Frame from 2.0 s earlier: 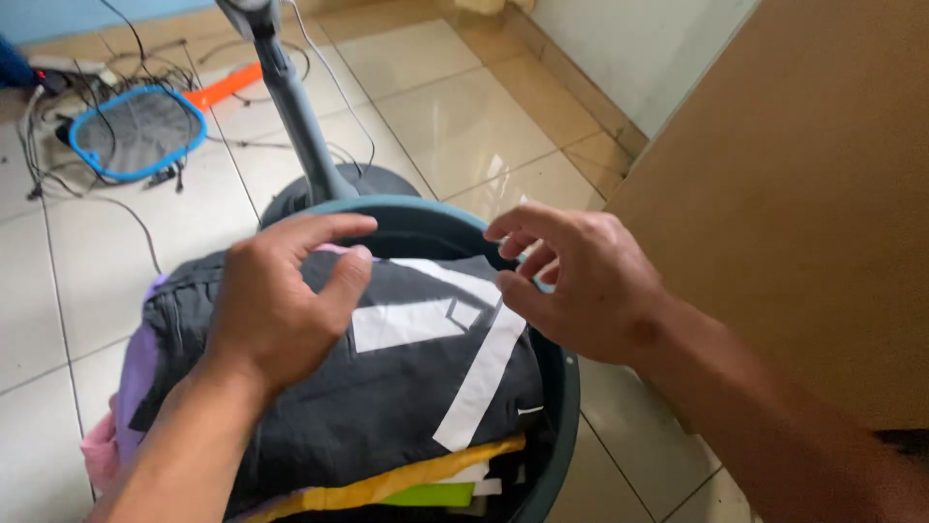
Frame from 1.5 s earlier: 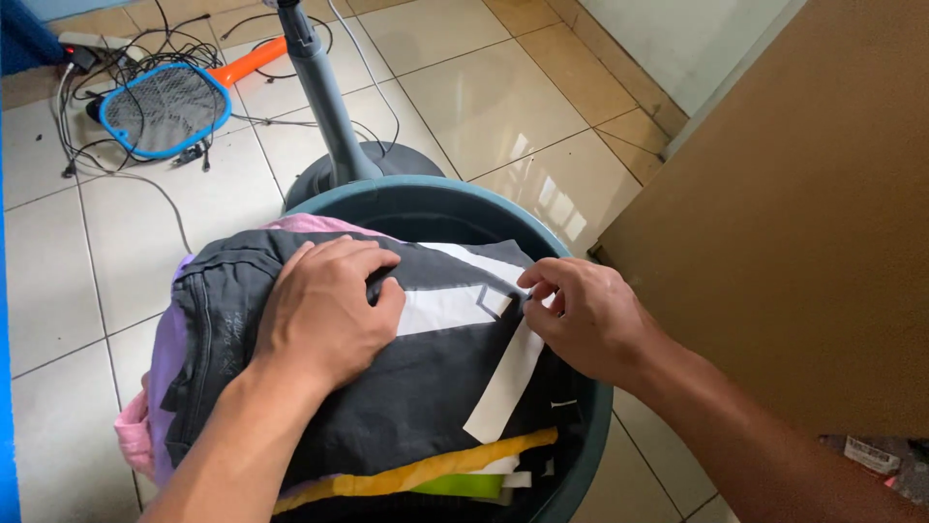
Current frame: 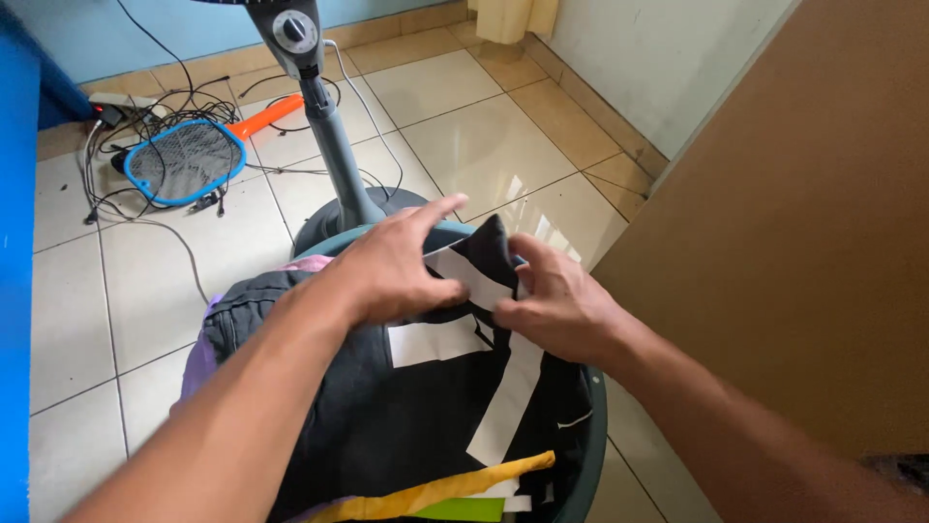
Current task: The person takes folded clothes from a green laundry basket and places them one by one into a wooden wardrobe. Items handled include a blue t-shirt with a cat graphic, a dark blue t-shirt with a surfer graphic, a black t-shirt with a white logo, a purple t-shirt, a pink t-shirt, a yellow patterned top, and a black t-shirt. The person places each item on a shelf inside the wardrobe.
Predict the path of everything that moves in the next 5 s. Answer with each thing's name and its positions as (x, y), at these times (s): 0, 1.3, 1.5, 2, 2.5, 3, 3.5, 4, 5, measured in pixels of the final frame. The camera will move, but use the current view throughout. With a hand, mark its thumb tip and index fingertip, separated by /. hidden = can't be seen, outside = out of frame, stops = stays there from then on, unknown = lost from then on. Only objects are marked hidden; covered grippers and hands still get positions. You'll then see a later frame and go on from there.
black t-shirt with white logo: (399, 370) (440, 327) (528, 291) outside hidden hidden hidden hidden hidden
left hand: (459, 294)/(462, 204) (457, 227)/(472, 220) (517, 205)/(482, 184) (753, 196)/(764, 214) outside unknown
right hand: (486, 317)/(492, 277) (444, 253)/(465, 170) (484, 224)/(501, 191) outside/(882, 126) outside unknown

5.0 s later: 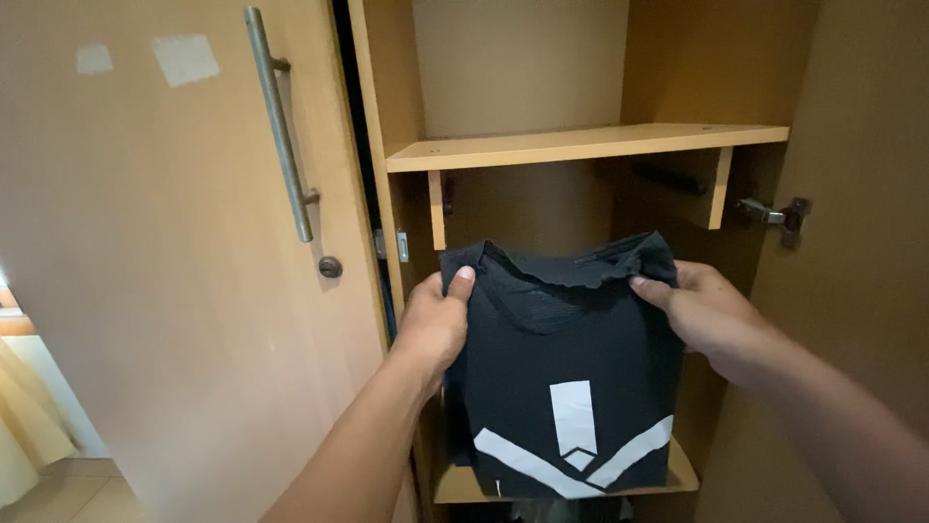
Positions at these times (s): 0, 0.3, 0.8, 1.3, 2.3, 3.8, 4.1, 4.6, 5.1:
black t-shirt with white logo: (563, 370) (565, 378) (560, 422) (539, 442) (523, 390) (501, 396) (509, 412) stops
left hand: (463, 270)/(475, 291) (461, 267)/(475, 294) (466, 383)/(459, 365) (460, 390)/(465, 387) (448, 321)/(450, 317) (479, 379)/(461, 367) (496, 346)/(491, 333) (475, 370)/(484, 350) (453, 375)/(467, 352)
right hand: (639, 281)/(629, 291) (634, 281)/(624, 293) (635, 334)/(629, 352) (590, 407)/(593, 394) (555, 345)/(565, 328) (546, 383)/(557, 395) (517, 356)/(516, 343) (509, 368)/(509, 344) (487, 363)/(487, 341)

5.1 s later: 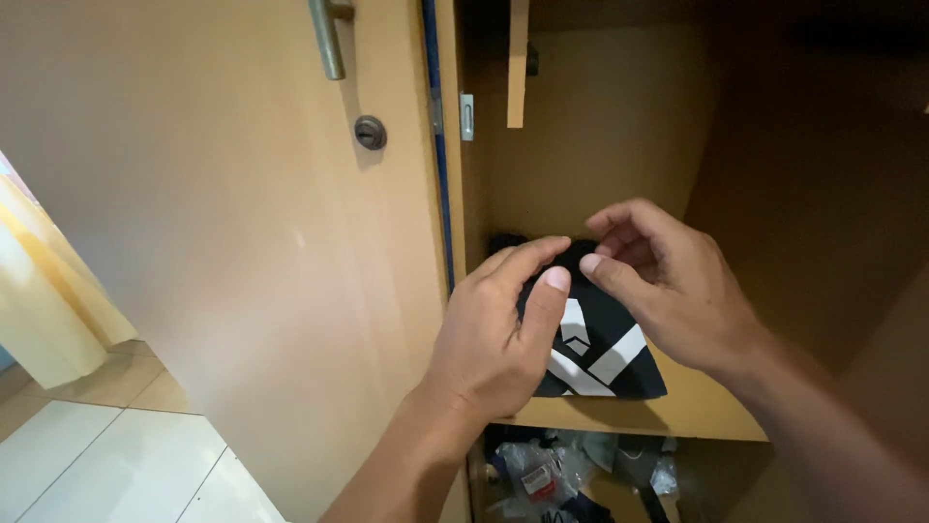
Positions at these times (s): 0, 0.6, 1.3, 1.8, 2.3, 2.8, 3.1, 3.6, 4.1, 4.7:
left hand: (558, 268)/(571, 237) (557, 271)/(568, 230) outside unknown
right hand: (592, 259)/(589, 228) (597, 245)/(588, 221) (15, 365)/(9, 333) outside outside outside outside outside outside outside

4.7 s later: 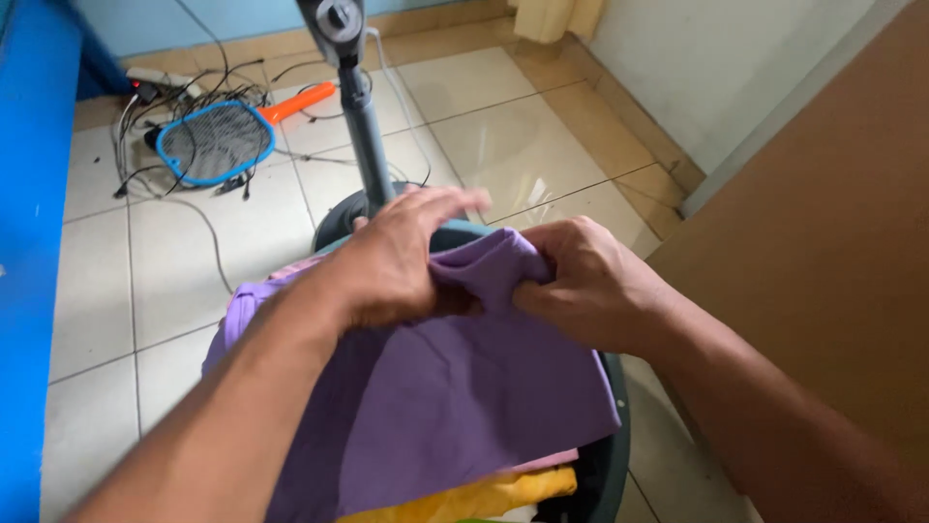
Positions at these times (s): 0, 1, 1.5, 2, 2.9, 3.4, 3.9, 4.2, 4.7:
purple t-shirt: (421, 378) (494, 422) hidden hidden hidden hidden hidden hidden hidden
left hand: (475, 314)/(491, 205) (488, 286)/(474, 251) outside outside unknown
right hand: (530, 300)/(533, 302) (496, 335)/(508, 214) (795, 230)/(914, 229) unknown

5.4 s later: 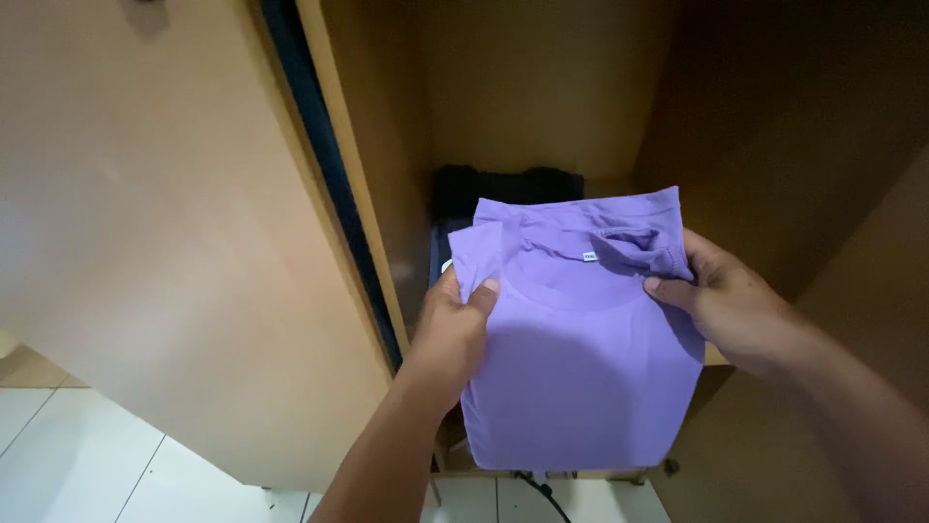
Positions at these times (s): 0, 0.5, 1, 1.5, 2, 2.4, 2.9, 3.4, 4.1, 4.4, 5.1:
purple t-shirt: (573, 337) (568, 233) (539, 241) (533, 257) (549, 271) (549, 271) (549, 271) (549, 271) (549, 271) (549, 271) hidden
left hand: (487, 280)/(493, 270) (470, 147)/(470, 147) (479, 184)/(457, 175) (456, 209)/(455, 212) (515, 186)/(490, 182) (509, 157)/(497, 145) (535, 154)/(540, 119) (480, 210)/(510, 124) unknown
right hand: (645, 285)/(627, 253) (612, 138)/(606, 124) (589, 189)/(606, 203) (584, 234)/(593, 254) (579, 217)/(600, 211) (555, 190)/(561, 166) (570, 186)/(567, 151) (526, 186)/(509, 156) outside outside unknown

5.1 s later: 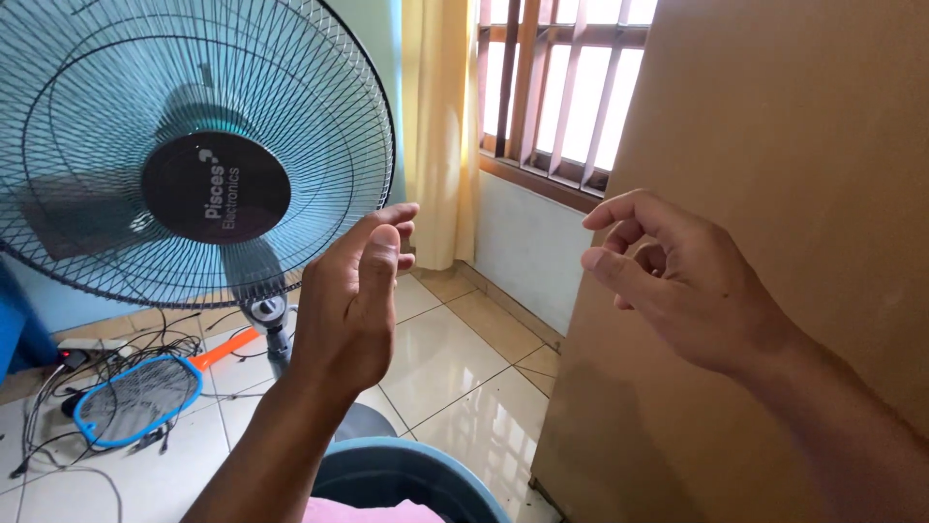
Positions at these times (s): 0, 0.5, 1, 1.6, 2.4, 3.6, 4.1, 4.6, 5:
pink t-shirt: (370, 513) (370, 513) (370, 513) (370, 513) (267, 474) (283, 482) (294, 488) (285, 479) (274, 501)
left hand: (384, 230)/(418, 210) (313, 374)/(346, 347) (289, 514)/(284, 493) (280, 513)/(265, 495) (283, 510)/(269, 494) (292, 508)/(268, 461) (353, 482)/(361, 458) (325, 477)/(340, 468) (234, 502)/(249, 498)
right hand: (593, 254)/(587, 237) (481, 370)/(478, 356) (414, 506)/(414, 491) (399, 500)/(417, 502) (405, 492)/(422, 484) (386, 488)/(363, 463) (346, 465)/(358, 424) (374, 473)/(375, 467) (389, 479)/(387, 440)

